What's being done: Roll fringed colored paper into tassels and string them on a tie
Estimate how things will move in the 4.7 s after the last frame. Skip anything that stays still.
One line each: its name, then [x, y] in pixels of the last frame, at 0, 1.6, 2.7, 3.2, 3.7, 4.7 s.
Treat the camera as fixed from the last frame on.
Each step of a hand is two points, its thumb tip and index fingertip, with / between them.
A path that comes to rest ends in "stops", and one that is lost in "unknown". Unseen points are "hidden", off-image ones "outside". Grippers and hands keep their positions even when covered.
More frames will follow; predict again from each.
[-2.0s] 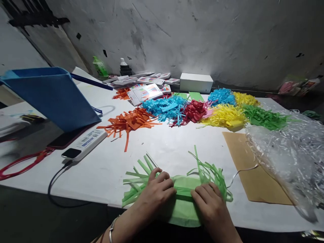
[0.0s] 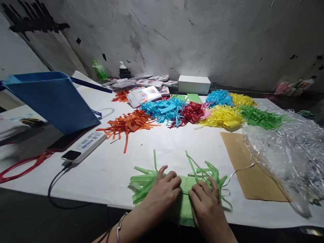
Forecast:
green fringed paper sheet: [185, 192] outside hidden hidden outside [181, 240]
left hand: [180, 189]/[177, 192] outside [282, 157]/[276, 152] [310, 176]/[302, 174] outside [163, 218]/[162, 222]
right hand: [195, 194]/[188, 197] outside unknown

